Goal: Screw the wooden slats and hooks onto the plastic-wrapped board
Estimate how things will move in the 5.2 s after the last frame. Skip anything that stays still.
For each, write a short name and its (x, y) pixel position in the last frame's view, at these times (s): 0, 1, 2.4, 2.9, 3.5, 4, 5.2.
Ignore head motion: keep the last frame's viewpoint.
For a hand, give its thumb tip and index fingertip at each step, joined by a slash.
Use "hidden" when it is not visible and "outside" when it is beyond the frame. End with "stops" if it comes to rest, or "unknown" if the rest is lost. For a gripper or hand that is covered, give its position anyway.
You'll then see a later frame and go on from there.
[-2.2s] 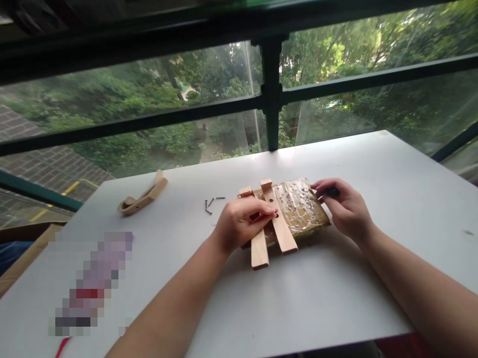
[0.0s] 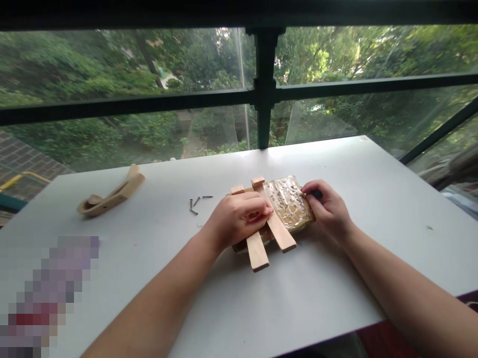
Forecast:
small black-handled screwdriver: (314, 193) (314, 193) (284, 185) (281, 183) (276, 191) (266, 195) (268, 181)
left hand: (269, 217)/(263, 221) (268, 217)/(257, 221) (268, 216)/(268, 202) (268, 216)/(268, 210) (270, 213)/(272, 211) (269, 213)/(272, 213) (272, 197)/(267, 198)
right hand: (309, 196)/(304, 193) (309, 196)/(303, 192) (278, 194)/(280, 177) (262, 188)/(275, 188) (274, 196)/(270, 166) (278, 187)/(250, 187) (273, 186)/(271, 178)

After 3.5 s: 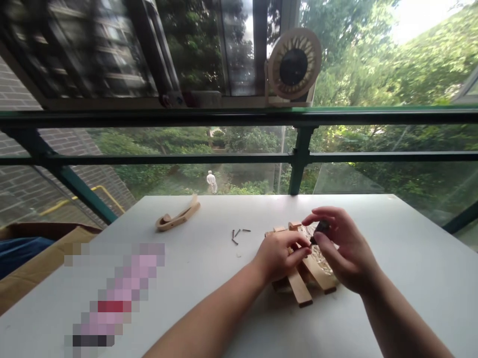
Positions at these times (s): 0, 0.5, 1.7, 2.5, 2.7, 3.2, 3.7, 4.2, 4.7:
small black-handled screwdriver: (320, 232) (312, 233) (313, 224) stops
left hand: (309, 252)/(309, 250) (308, 251)/(309, 252) (315, 236)/(310, 236) (323, 237)/(309, 226) (319, 234)/(315, 226) (323, 239)/(312, 222) (324, 234)/(315, 223) (327, 235)/(316, 223) (326, 240)/(315, 230)
right hand: (318, 235)/(315, 214) (321, 229)/(301, 226) (317, 228)/(315, 222) (321, 224)/(315, 224) (327, 223)/(315, 221) (335, 225)/(317, 223) (331, 224)/(320, 221) (329, 225)/(321, 223) (326, 225)/(324, 224)

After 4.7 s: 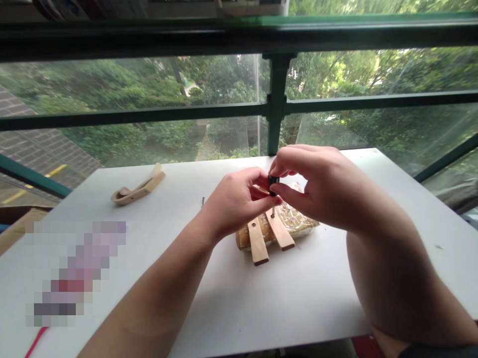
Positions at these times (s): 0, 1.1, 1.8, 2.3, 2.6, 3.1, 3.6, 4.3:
left hand: (284, 200)/(275, 191) (280, 203)/(274, 195) (282, 203)/(272, 198) (280, 204)/(273, 197) (281, 206)/(274, 199) (282, 212)/(274, 206) (276, 209)/(272, 211) (277, 212)/(268, 214)
right hand: (283, 183)/(280, 183) (285, 188)/(280, 186) (279, 188)/(282, 183) (273, 190)/(279, 186) (276, 188)/(279, 181) (277, 186)/(288, 178) (280, 189)/(272, 178) (272, 199)/(281, 194)

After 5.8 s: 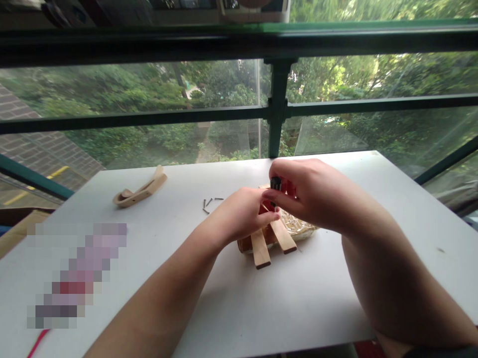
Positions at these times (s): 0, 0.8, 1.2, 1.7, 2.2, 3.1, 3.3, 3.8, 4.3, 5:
right hand: (270, 194)/(281, 190) (276, 193)/(282, 190) (288, 191)/(271, 192) (277, 199)/(277, 193) (285, 196)/(282, 191) (285, 204)/(275, 204) (284, 203)/(279, 203) (281, 201)/(281, 199) stops

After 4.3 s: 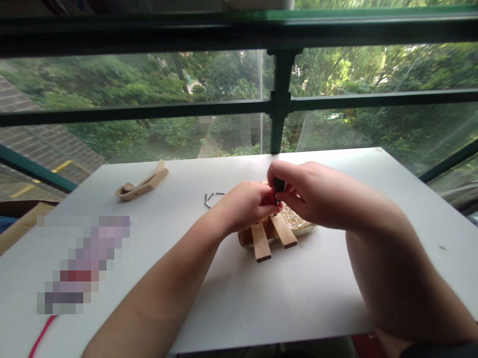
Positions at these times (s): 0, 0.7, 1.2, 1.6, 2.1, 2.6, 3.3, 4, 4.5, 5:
left hand: (280, 208)/(281, 211) (280, 208)/(280, 211) (280, 213)/(282, 210) (276, 207)/(272, 213) (278, 208)/(274, 214) (281, 209)/(278, 209) (282, 208)/(278, 206) (279, 204)/(280, 201) stops
right hand: (283, 195)/(282, 193) (285, 192)/(282, 192) (284, 193)/(281, 192) (276, 192)/(278, 187) (279, 188)/(279, 185) (281, 186)/(283, 180) (284, 187)/(283, 183) (300, 180)/(283, 179) (293, 181)/(287, 176) (293, 181)/(289, 175)

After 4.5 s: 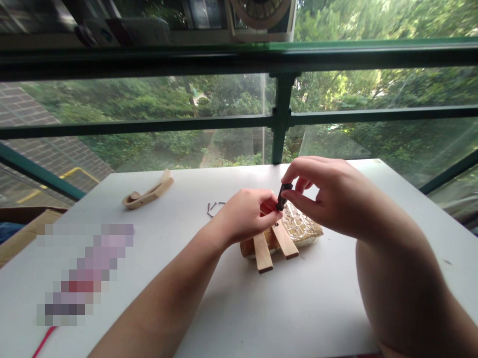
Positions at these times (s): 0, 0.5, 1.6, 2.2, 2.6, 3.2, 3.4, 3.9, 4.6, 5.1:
right hand: (294, 194)/(288, 189) (294, 194)/(289, 188) (294, 198)/(279, 189) (293, 199)/(284, 192) (292, 197)/(288, 192) (293, 199)/(283, 193) (292, 197)/(289, 191) (294, 199)/(285, 192) (293, 195)/(277, 194) (292, 195)/(286, 194)

